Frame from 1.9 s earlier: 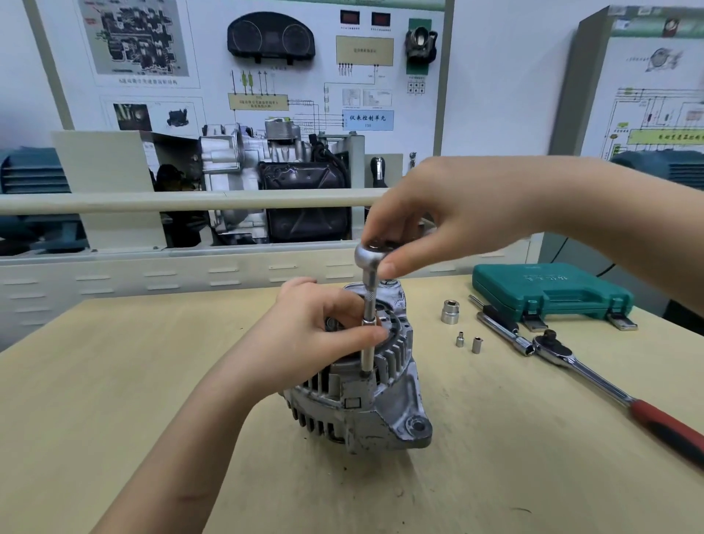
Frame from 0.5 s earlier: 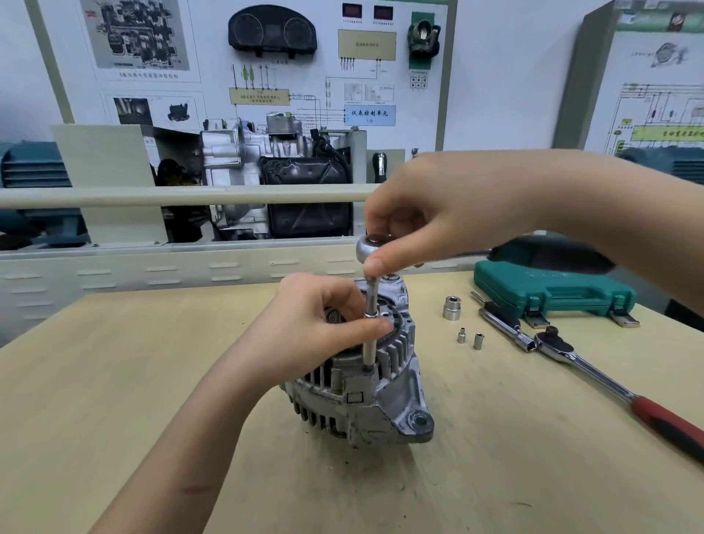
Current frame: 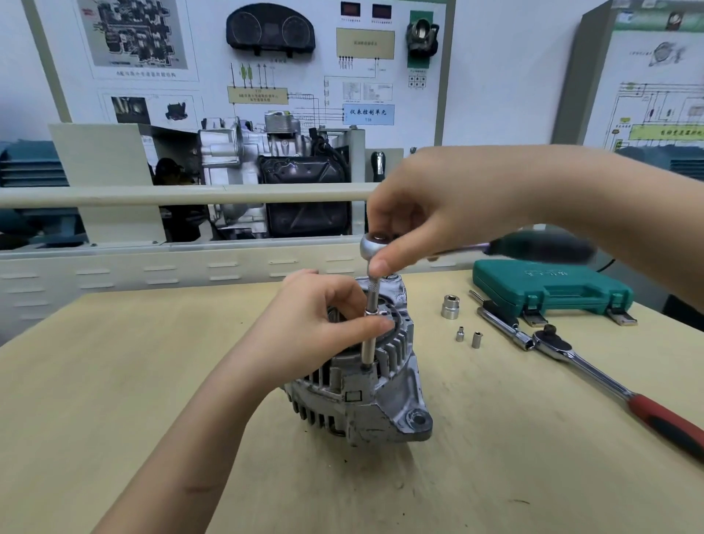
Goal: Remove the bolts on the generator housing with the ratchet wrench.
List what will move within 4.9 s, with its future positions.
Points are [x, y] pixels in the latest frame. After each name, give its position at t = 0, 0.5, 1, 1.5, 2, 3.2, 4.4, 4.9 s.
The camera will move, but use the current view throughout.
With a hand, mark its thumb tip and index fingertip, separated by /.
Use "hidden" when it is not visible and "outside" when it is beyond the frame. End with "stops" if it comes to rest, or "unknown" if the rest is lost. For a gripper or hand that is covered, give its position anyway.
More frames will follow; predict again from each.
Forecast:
left hand: [403, 324]/[361, 330] [397, 319]/[373, 331] [397, 320]/[396, 320] [401, 321]/[400, 322] [401, 321]/[390, 329] [402, 318]/[375, 333] [395, 314]/[374, 328] [395, 315]/[363, 324]
right hand: [363, 278]/[381, 255] [355, 263]/[362, 253] [361, 262]/[355, 257] [358, 264]/[353, 260] [348, 267]/[366, 259] [353, 263]/[360, 258] [338, 262]/[342, 255] [334, 269]/[329, 249]

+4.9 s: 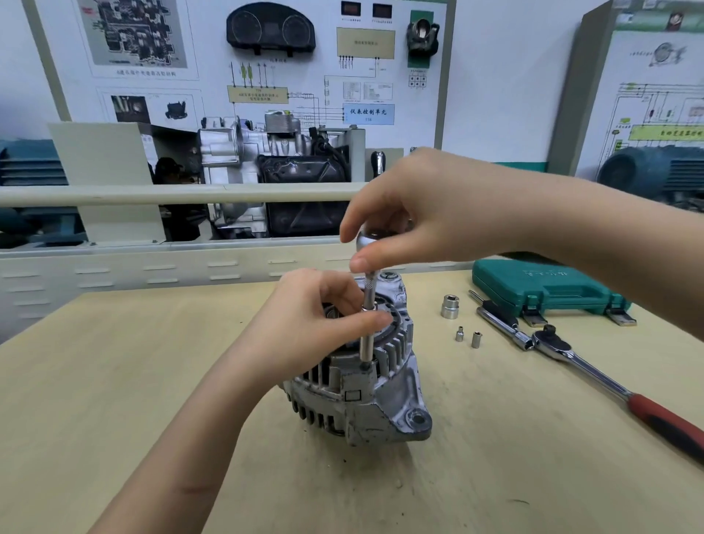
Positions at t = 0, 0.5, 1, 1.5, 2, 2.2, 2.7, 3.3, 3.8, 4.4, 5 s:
left hand: [395, 315]/[363, 324] [399, 314]/[356, 328] [395, 319]/[373, 334] [396, 321]/[396, 327] [392, 322]/[394, 322] [395, 319]/[368, 331] [396, 321]/[376, 332] [400, 322]/[366, 333] [395, 323]/[374, 327] [396, 321]/[373, 329] [394, 322]/[384, 322]
right hand: [334, 268]/[329, 248] [330, 268]/[326, 242] [337, 268]/[320, 244] [342, 265]/[324, 247] [334, 260]/[318, 242] [334, 266]/[321, 236] [338, 260]/[323, 240] [367, 253]/[350, 252] [360, 253]/[335, 250] [366, 254]/[342, 245] [369, 256]/[345, 246]

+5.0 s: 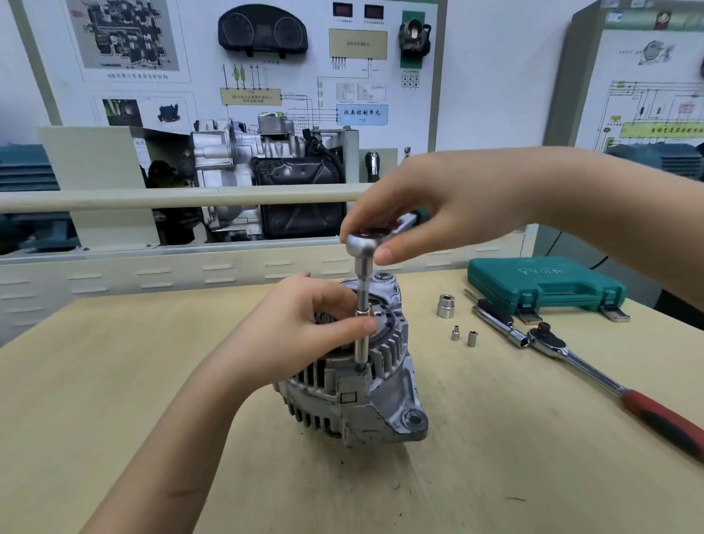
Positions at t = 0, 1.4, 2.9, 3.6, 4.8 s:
left hand: [387, 323]/[378, 324] [394, 321]/[346, 335] [381, 320]/[385, 318] [385, 322]/[384, 328] [391, 321]/[371, 329]
right hand: [362, 258]/[337, 248] [348, 277]/[363, 255] [351, 258]/[349, 255] [347, 259]/[338, 257] [342, 267]/[330, 250]

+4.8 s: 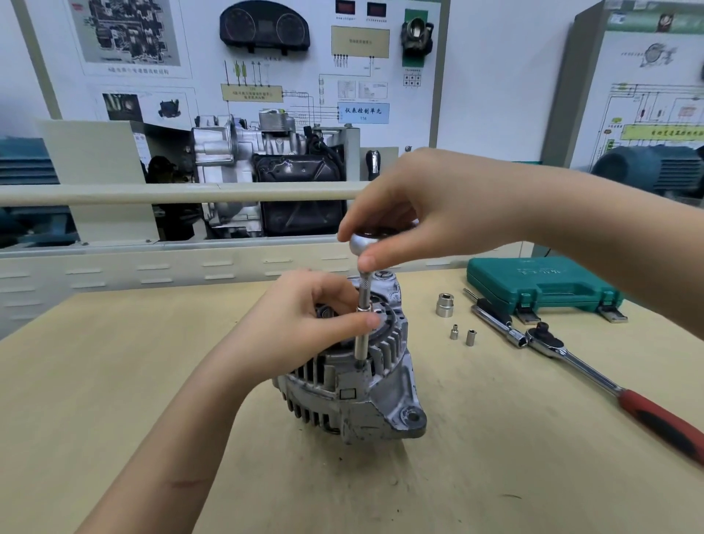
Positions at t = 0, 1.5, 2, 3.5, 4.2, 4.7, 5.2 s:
left hand: [391, 318]/[372, 325] [392, 316]/[364, 332] [395, 318]/[356, 331] [390, 319]/[369, 321] [389, 321]/[360, 324] [393, 316]/[368, 328] [386, 321]/[396, 318]
right hand: [344, 264]/[331, 247] [327, 260]/[317, 240] [325, 266]/[319, 244] [361, 248]/[343, 245] [365, 259]/[368, 248] [358, 248]/[341, 241] [365, 250]/[338, 242]

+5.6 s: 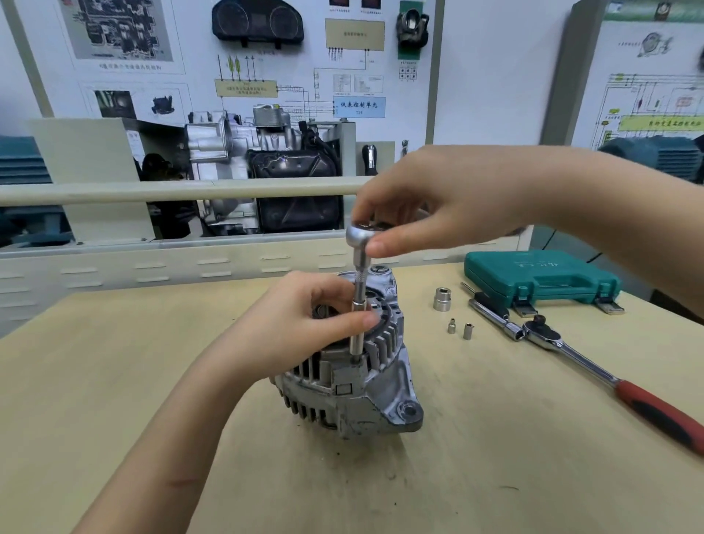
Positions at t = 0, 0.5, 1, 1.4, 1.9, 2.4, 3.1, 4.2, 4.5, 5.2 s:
left hand: [386, 320]/[384, 318] [383, 324]/[348, 334] [387, 312]/[369, 328] [386, 310]/[369, 325] [380, 317]/[381, 319] [382, 318]/[384, 313] [383, 313]/[374, 324] [381, 319]/[381, 328] [378, 318]/[379, 321] [380, 320]/[364, 330]
right hand: [355, 248]/[351, 244] [346, 261]/[357, 247] [348, 257]/[366, 250] [349, 256]/[355, 250] [344, 244]/[365, 242] [339, 248]/[374, 243] [340, 248]/[356, 241] [338, 252]/[361, 250] [330, 257]/[352, 255] [329, 255]/[354, 249]

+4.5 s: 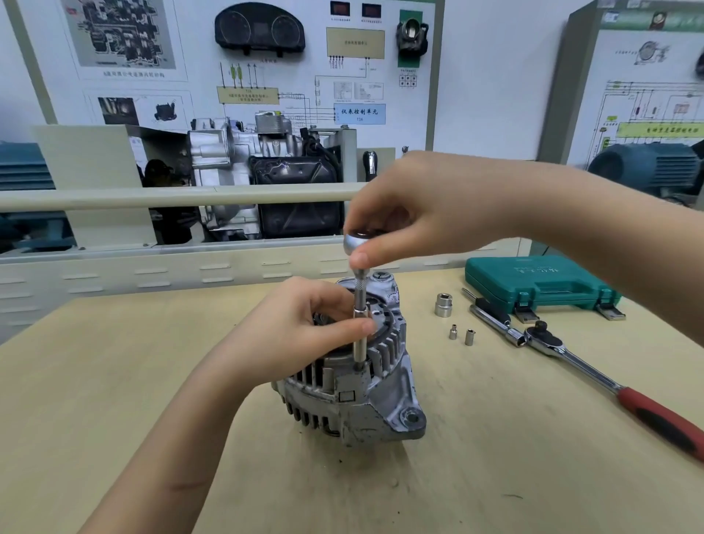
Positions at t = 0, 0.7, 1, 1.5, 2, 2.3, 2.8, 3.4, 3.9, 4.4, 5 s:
green-handled ratchet wrench with extension and socket: [357, 243] [363, 241] [360, 244] [360, 242] [361, 242] [361, 244] [365, 242] [368, 242] [361, 242] [383, 250] [362, 243]
left hand: [382, 325]/[382, 329] [384, 327]/[367, 337] [383, 321]/[388, 328] [387, 325]/[383, 331] [392, 330]/[365, 337] [388, 323]/[380, 334] [390, 322]/[388, 326] [395, 322]/[383, 324] [389, 318]/[355, 333] [398, 325]/[377, 332] [390, 322]/[366, 332]
right hand: [335, 265]/[356, 262] [334, 263]/[358, 256] [344, 254]/[338, 255] [333, 260]/[349, 256] [325, 268]/[325, 251] [342, 260]/[309, 250] [338, 261]/[314, 246] [333, 265]/[316, 247] [316, 269]/[314, 247] [379, 286]/[382, 270] [354, 266]/[370, 257]

